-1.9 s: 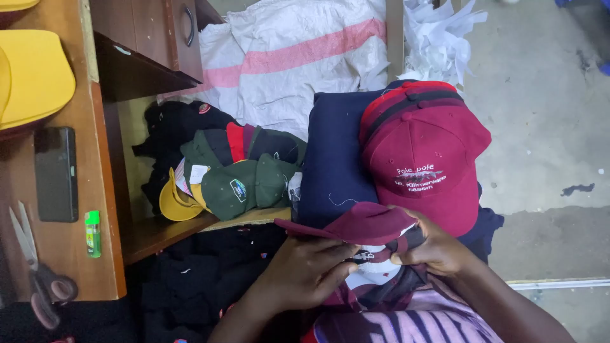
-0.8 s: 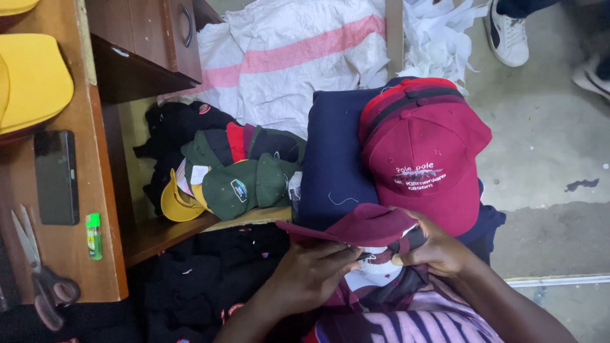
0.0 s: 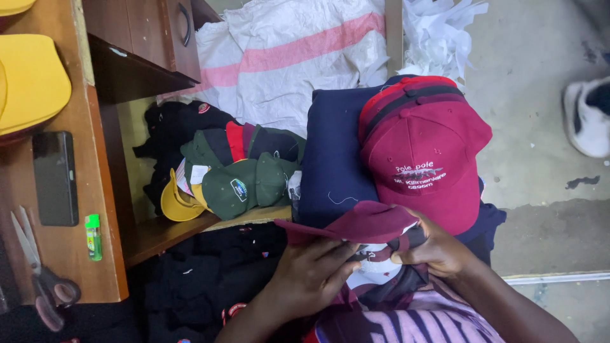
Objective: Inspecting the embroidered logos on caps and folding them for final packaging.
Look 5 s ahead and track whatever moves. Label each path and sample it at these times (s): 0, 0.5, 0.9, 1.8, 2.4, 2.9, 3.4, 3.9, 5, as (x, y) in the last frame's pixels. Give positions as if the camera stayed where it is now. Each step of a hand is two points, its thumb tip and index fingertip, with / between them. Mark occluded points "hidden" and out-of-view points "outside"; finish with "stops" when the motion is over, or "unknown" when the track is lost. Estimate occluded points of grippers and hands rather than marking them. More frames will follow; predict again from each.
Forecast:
maroon cap with white embroidered logo: (364, 246) (364, 244) (363, 244) (364, 243) (340, 249) (338, 226) (329, 228) (371, 216) (350, 240)
small purple thread snips: hidden hidden hidden hidden (250, 234) (256, 245) (262, 257) (382, 260) (281, 251)
left hand: (358, 265)/(357, 245) (357, 264)/(356, 244) (360, 264)/(357, 241) (360, 266)/(363, 255) (271, 238)/(255, 200) (349, 247)/(338, 257) (301, 257)/(287, 235) (386, 251)/(410, 214) (302, 242)/(306, 207)
right hand: (389, 262)/(378, 215) (390, 261)/(387, 207) (387, 261)/(378, 214) (389, 258)/(384, 218) (389, 248)/(374, 204) (364, 219)/(380, 191) (349, 244)/(367, 194) (414, 284)/(368, 246) (418, 288)/(378, 264)

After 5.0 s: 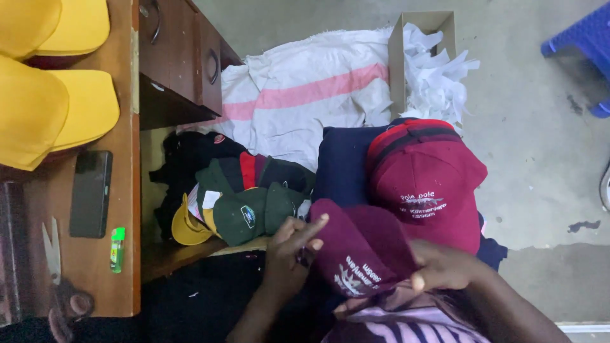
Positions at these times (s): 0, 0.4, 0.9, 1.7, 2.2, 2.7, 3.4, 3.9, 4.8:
maroon cap with white embroidered logo: (362, 250) (318, 238) (385, 216) (370, 242) (373, 239) stops
small purple thread snips: (304, 255) (262, 244) (328, 259) (375, 271) stops
left hand: (322, 248)/(326, 220) (258, 224)/(265, 240) (329, 240)/(330, 242) (380, 273)/(379, 245) stops
right hand: (421, 289)/(386, 276) (394, 207)/(385, 194) (423, 232)/(410, 204) (397, 248)/(385, 242) (398, 253)/(384, 247) (396, 254)/(384, 249) stops

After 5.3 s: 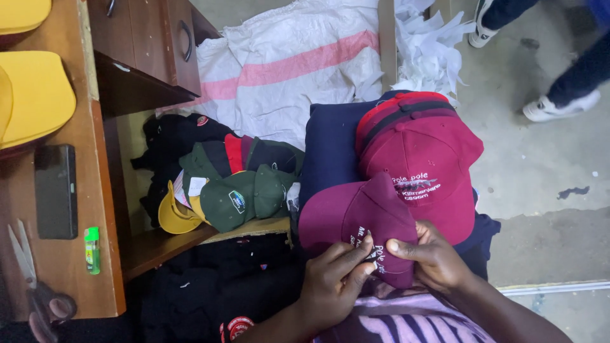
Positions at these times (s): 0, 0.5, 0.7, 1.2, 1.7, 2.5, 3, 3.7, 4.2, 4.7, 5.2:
left hand: (370, 265)/(370, 239) (372, 266)/(371, 239) (372, 266)/(370, 239) (374, 262)/(371, 239) (373, 258)/(372, 239) (380, 271)/(374, 244) (380, 271)/(376, 245) (377, 274)/(376, 251) (375, 272)/(375, 249) (376, 262)/(375, 247) (372, 267)/(371, 245)

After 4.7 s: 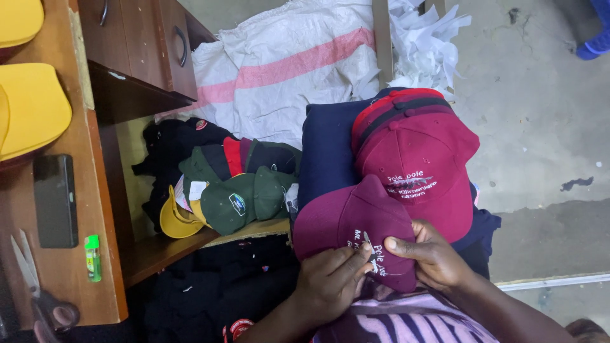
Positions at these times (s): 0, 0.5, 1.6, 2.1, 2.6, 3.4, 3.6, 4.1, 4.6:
small purple thread snips: (360, 268) (359, 266) (351, 269) (352, 270) (349, 270) stops
left hand: (371, 263)/(369, 247) (367, 267)/(364, 246) (361, 270)/(357, 252) (361, 271)/(357, 253) stops
right hand: (385, 242)/(375, 241) (383, 246)/(371, 242) (373, 247)/(362, 246) stops

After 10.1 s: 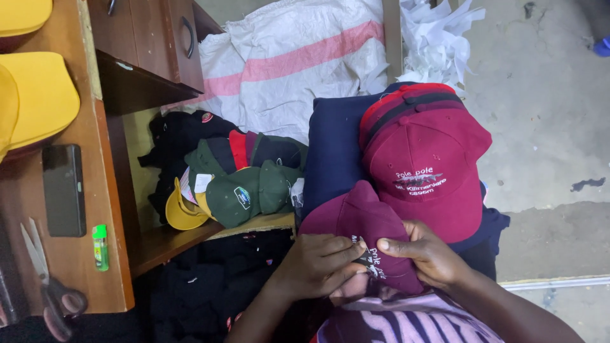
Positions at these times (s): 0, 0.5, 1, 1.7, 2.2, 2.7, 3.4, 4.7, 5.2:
maroon cap with white embroidered logo: (360, 234) (363, 234) (363, 234) (365, 240) (366, 238) (364, 224) (362, 215) (360, 223) (361, 222)
small purple thread snips: (358, 261) (359, 260) (359, 258) hidden hidden hidden hidden (363, 282) (367, 279)
left hand: (362, 267)/(364, 249) (366, 266)/(365, 248) (364, 260)/(366, 247) (368, 270)/(367, 252) (372, 259)/(369, 246) (376, 268)/(368, 243) (377, 270)/(368, 239) (379, 277)/(369, 250) (379, 276)/(371, 250)
right hand: (378, 244)/(369, 245) (381, 242)/(369, 240) (382, 240)/(371, 236) (380, 243)/(369, 241) (382, 235)/(376, 236) (394, 234)/(380, 225) (393, 236)/(375, 218) (401, 225)/(380, 213) (400, 228)/(383, 220)

